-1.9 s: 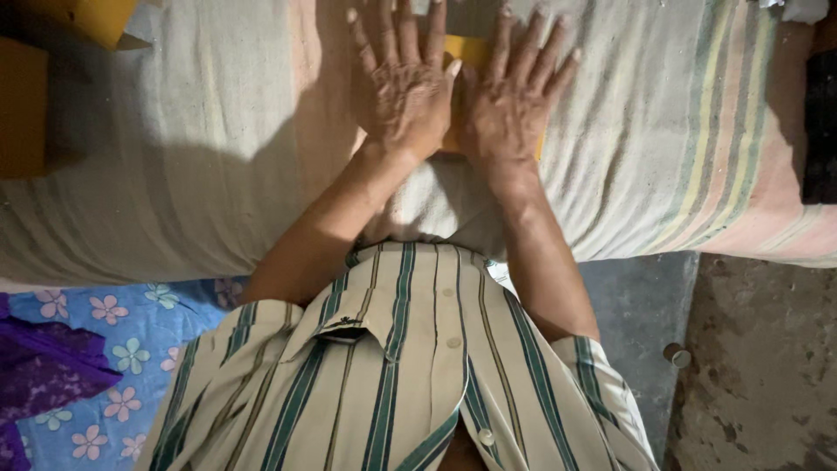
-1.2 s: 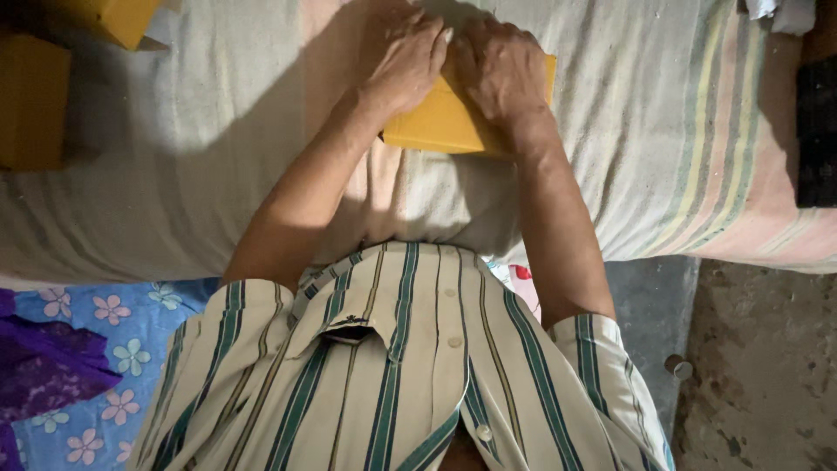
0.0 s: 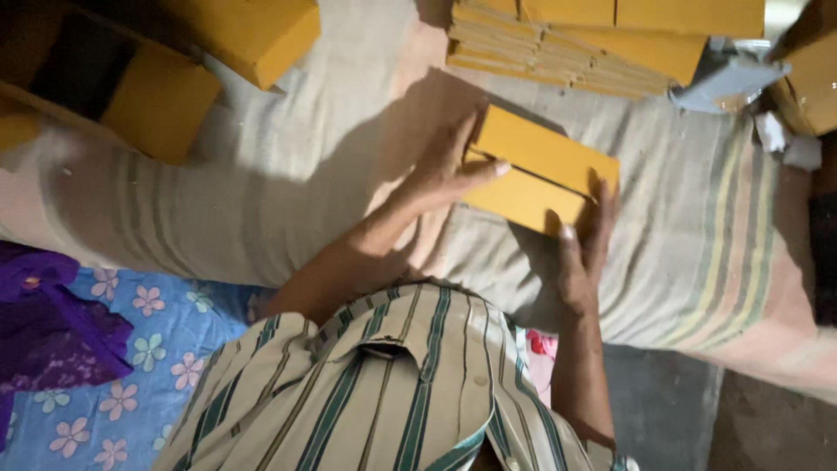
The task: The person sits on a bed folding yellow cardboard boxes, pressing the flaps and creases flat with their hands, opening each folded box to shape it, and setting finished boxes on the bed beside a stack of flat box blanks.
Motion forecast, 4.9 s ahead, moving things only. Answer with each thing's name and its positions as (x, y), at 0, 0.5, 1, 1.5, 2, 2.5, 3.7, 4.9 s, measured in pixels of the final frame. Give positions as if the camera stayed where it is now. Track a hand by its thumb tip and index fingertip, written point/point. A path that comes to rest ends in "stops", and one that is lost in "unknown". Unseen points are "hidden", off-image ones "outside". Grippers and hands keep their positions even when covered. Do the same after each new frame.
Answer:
yellow cardboard box: (536, 170) (459, 160) (279, 134) stops
yellow cardboard box: (628, 10) (628, 10) (628, 10) (599, 30) (574, 47) (552, 62) (552, 188) (557, 207)
left hand: (500, 166)/(488, 116) (392, 167)/(375, 130) (295, 197)/(253, 182) (452, 122)/(449, 119) unknown
right hand: (561, 228)/(601, 181) (570, 234)/(604, 181) (542, 234)/(587, 181) (538, 229)/(588, 191) (522, 224)/(569, 189) (547, 217)/(602, 192) (672, 238)/(665, 218) (676, 221)/(681, 163)

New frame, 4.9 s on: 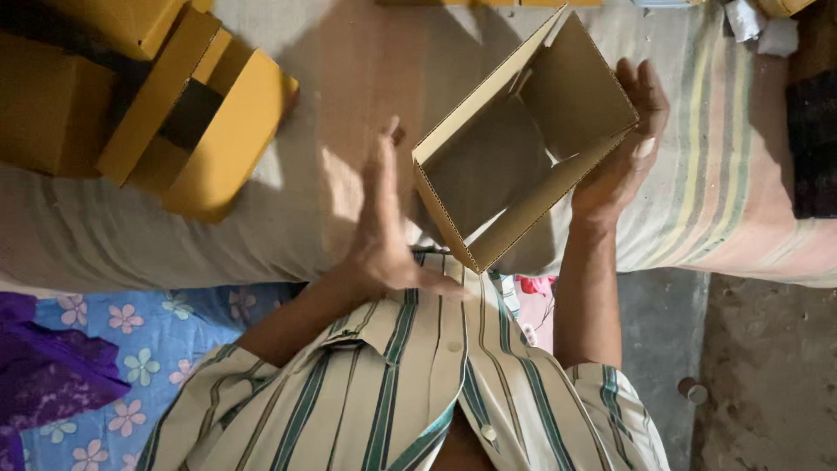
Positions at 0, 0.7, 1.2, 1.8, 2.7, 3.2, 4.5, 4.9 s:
yellow cardboard box: (523, 144) (500, 109) (503, 100) (478, 102) (476, 102) (489, 109) (481, 107) (482, 106)
left hand: (465, 285)/(377, 141) (432, 183)/(393, 27) (415, 158)/(418, 21) (513, 162)/(510, 162) (497, 214)/(492, 180) (471, 205)/(454, 182) (419, 159)/(437, 103) (407, 161)/(429, 113)
right hand: (647, 139)/(647, 71) (594, 129)/(621, 88) (596, 113)/(609, 82) (566, 191)/(589, 117) (514, 181)/(567, 105) (495, 201)/(517, 128) (475, 132)/(444, 119) (521, 192)/(521, 158)

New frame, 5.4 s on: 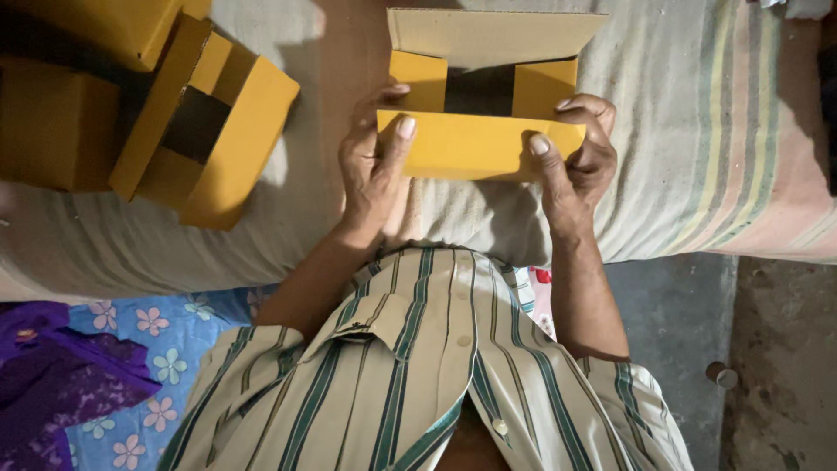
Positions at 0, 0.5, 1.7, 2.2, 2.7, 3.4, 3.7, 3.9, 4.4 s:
yellow cardboard box: (484, 102) (484, 99) (472, 113) (472, 111) (474, 118) (473, 111) (478, 113) (475, 111) (470, 111)
left hand: (408, 123)/(413, 110) (420, 101)/(371, 21) (392, 92)/outside (460, 54)/outside (446, 80)/(436, 55) (444, 46)/(437, 46) (430, 36)/(408, 29) (448, 53)/(447, 45) (457, 52)/(449, 52)
right hand: (530, 143)/(535, 144) (548, 136)/(626, 37) (487, 89)/(524, 21) (375, 87)/(378, 5) (513, 50)/(532, 42) (493, 53)/(518, 36) (543, 55)/(565, 47) (499, 68)/(511, 58) (500, 54)/(509, 55)

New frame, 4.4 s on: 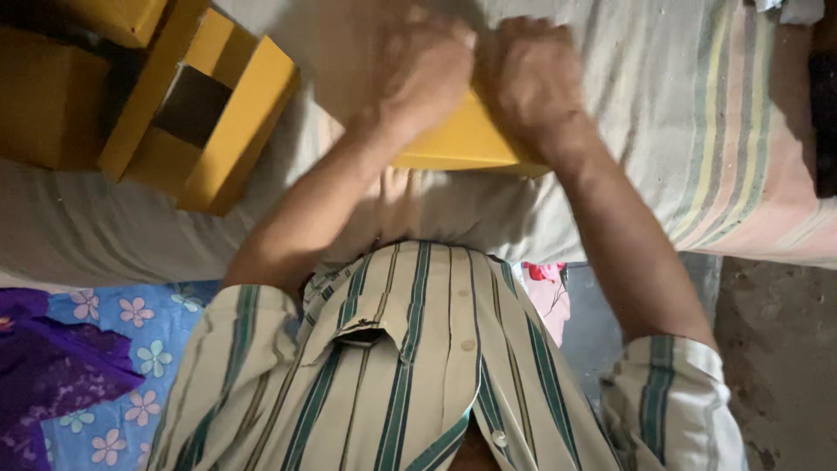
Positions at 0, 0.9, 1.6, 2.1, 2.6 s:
left hand: (458, 44)/(449, 44) (427, 150)/(442, 72) (452, 143)/(455, 116) (456, 146)/(459, 103) (418, 145)/(432, 96)
right hand: (500, 47)/(509, 49) (463, 125)/(467, 72) (468, 152)/(482, 116) (490, 145)/(494, 106) (491, 154)/(525, 104)

